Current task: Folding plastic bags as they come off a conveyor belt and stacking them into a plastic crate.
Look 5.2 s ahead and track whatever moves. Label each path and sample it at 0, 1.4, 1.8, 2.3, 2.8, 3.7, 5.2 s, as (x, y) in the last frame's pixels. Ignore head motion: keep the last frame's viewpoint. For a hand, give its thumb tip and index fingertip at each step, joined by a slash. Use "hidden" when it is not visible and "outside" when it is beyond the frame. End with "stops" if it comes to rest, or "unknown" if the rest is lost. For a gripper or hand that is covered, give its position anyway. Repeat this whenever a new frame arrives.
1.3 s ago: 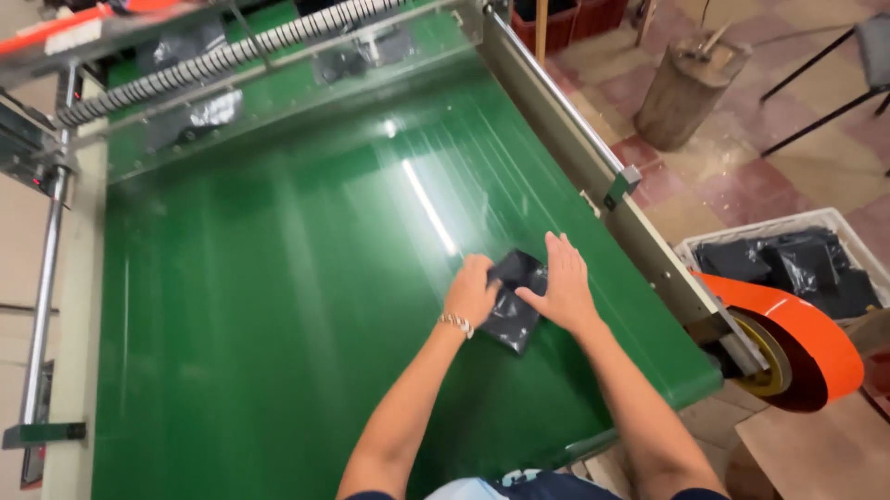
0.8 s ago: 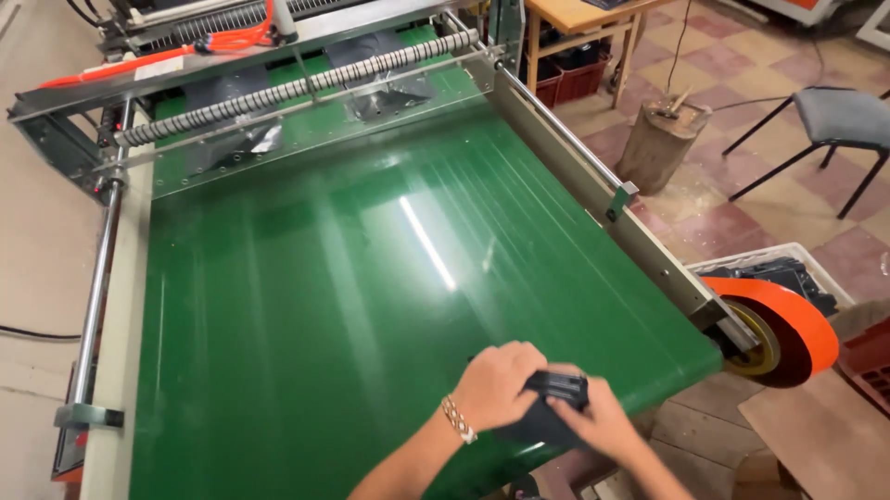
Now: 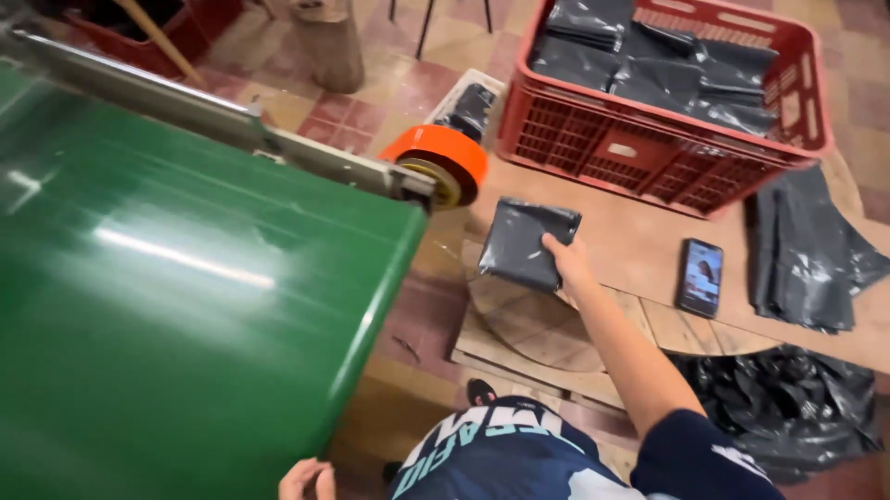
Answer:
folded black plastic bag: (528, 244) (584, 240) stops
black plastic bag: hidden hidden hidden hidden hidden outside (192, 289)
right hand: (545, 237)/(546, 232) (688, 263)/(722, 262) (633, 264)/(645, 264) (517, 305)/(523, 300) (438, 376)/(443, 366) (277, 460)/(282, 453) (335, 402)/(334, 396)

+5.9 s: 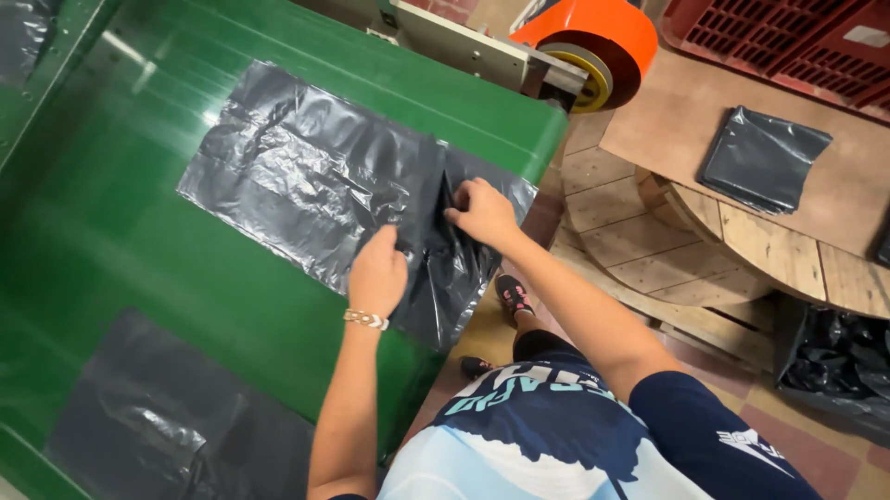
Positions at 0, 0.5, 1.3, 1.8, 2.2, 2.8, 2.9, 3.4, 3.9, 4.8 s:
black plastic bag: (355, 199) (346, 202) (346, 206) (348, 203) (339, 208) (284, 159) (291, 165) (310, 166) (285, 153) (304, 178)
left hand: (391, 251)/(393, 229) (393, 257)/(391, 234) (449, 274)/(446, 251) (437, 225)/(396, 187) (437, 232)/(402, 199) (293, 244)/(274, 233) (247, 217)/(233, 209) (239, 201)/(234, 211) (254, 160)/(276, 140) (334, 176)/(294, 158)
right hand: (446, 215)/(461, 206) (480, 188)/(489, 162) (494, 187)/(506, 162) (490, 246)/(496, 256) (469, 246)/(472, 242) (311, 130)/(319, 141) (262, 98)/(267, 113) (290, 106)/(263, 81) (284, 95)/(264, 80) (298, 199)/(275, 158)

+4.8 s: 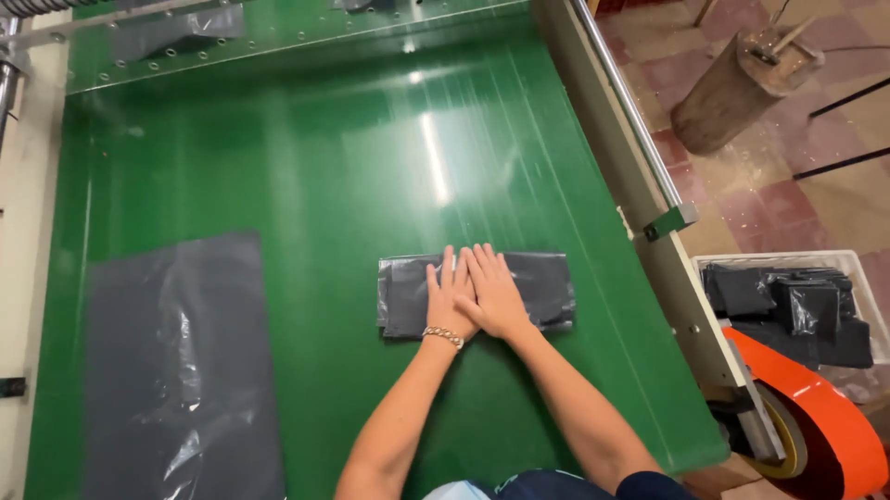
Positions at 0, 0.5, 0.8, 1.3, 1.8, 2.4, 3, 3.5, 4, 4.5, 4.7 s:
black plastic bag: (476, 293) (475, 293) (491, 348) (524, 317) (516, 313) stops
black plastic bag: (181, 375) (181, 375) (181, 375) (181, 375) (181, 375) (181, 427) (179, 432) (190, 357) (221, 320) (201, 354) (214, 360)
left hand: (491, 300)/(478, 258) (426, 333)/(418, 335) (488, 353)/(478, 357) (490, 304)/(474, 308) (368, 408)/(346, 401) (240, 467)/(201, 417) (223, 470)/(201, 425) (9, 364)/(103, 361) (119, 343)/(104, 343) (62, 327)/(138, 319) (112, 359)/(122, 353)
right hand: (453, 298)/(468, 253) (458, 341)/(452, 290) (484, 405)/(463, 378) (544, 329)/(524, 331) (498, 418)/(496, 400) outside outside (214, 328)/(217, 320) (242, 267)/(251, 229) (248, 354)/(214, 347) (249, 377)/(223, 377)

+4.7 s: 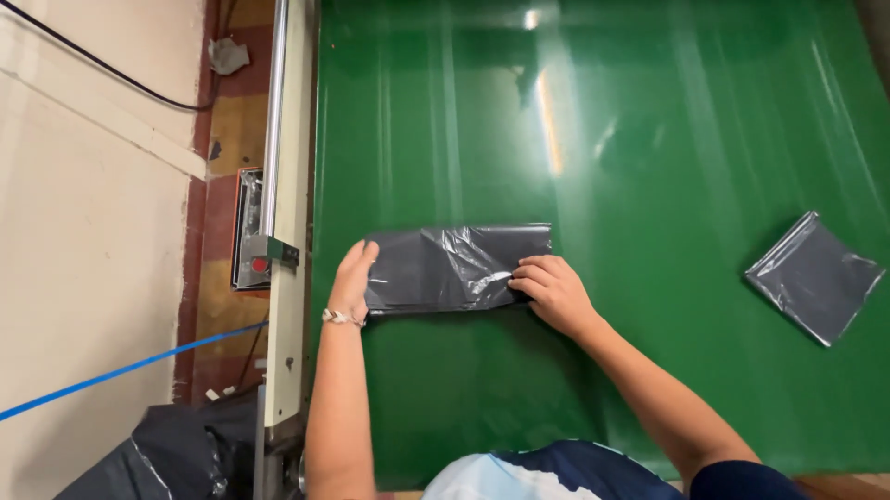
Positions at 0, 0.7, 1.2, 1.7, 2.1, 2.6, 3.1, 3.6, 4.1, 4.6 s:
black plastic bag: (459, 268) (490, 331) (510, 304) (640, 314) (794, 269) (790, 276) outside outside outside outside
left hand: (368, 249)/(364, 245) (483, 361)/(488, 365) (483, 288)/(462, 287) (635, 304)/(620, 288) (792, 239)/(767, 234) (778, 251)/(758, 234) outside outside outside outside
right hand: (527, 289)/(511, 284) (476, 399)/(469, 387) (530, 313)/(518, 314) (659, 335)/(689, 308) (833, 291)/(876, 269) (834, 296)/(880, 272) outside outside outside outside

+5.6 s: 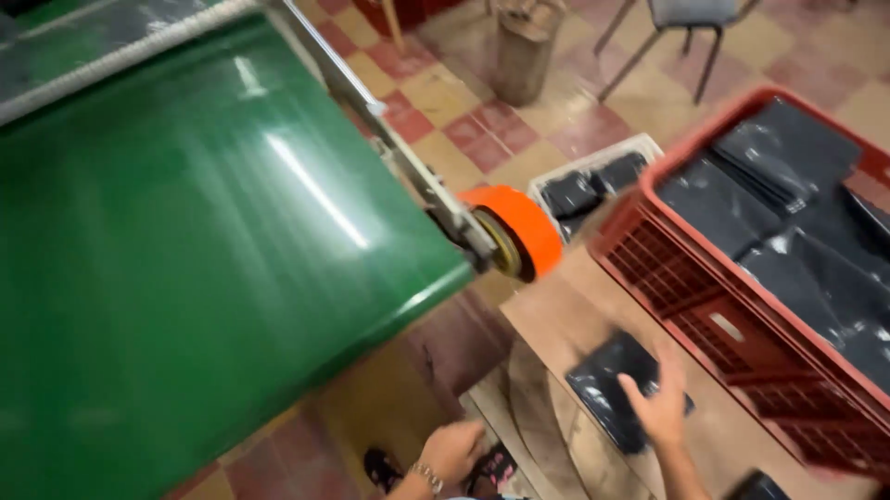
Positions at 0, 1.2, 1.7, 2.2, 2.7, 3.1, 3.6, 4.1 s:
black plastic bag: hidden (191, 214) (262, 258) (266, 255) (270, 258) (266, 267) (266, 265) (262, 260)
left hand: (482, 443)/(475, 440) (262, 345)/(265, 328) (321, 322)/(328, 318) (300, 320)/(318, 309) (344, 365)/(338, 319) (316, 339)/(324, 304) (311, 421)/(320, 357) (280, 378)/(290, 365)
right hand: (617, 375)/(647, 342) (298, 400)/(299, 391) (359, 360)/(365, 355) (364, 335)/(374, 329) (385, 338)/(398, 337) (379, 319)/(396, 322) (415, 293)/(423, 298) (370, 329)/(395, 328)

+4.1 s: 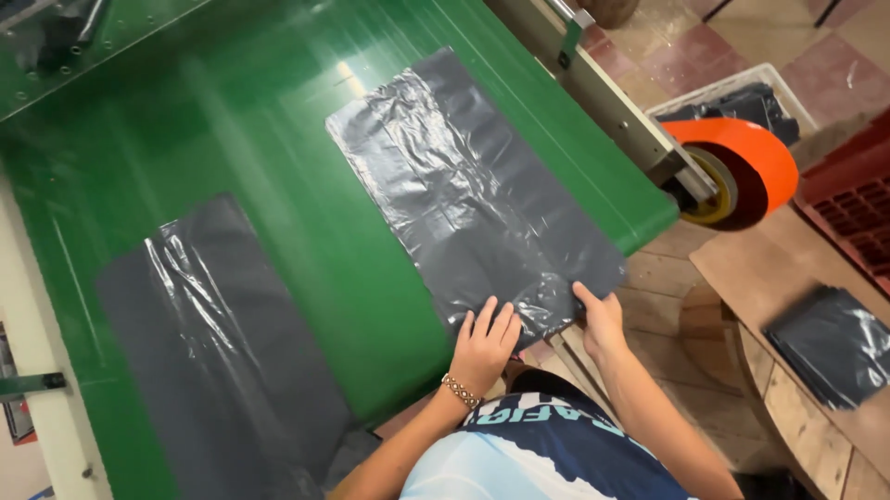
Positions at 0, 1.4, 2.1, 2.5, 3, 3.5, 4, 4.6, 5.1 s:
black plastic bag: (473, 201) (426, 139) (430, 154) (428, 160) (436, 170) (443, 189) stops
left hand: (509, 328)/(518, 315) (393, 211)/(381, 237) (401, 232)/(390, 231) (456, 193)/(437, 163) (453, 160)/(443, 158) (337, 189)/(387, 179) (451, 191)/(429, 164) (127, 396)/(72, 433) (85, 379)/(54, 396)
right hand: (572, 278)/(588, 277) (513, 143)/(527, 135) (514, 148)/(519, 130) (458, 139)/(446, 116) (447, 117)/(441, 94) (507, 164)/(492, 160) (457, 198)/(440, 162) (466, 199)/(455, 161) (455, 232)/(443, 202)

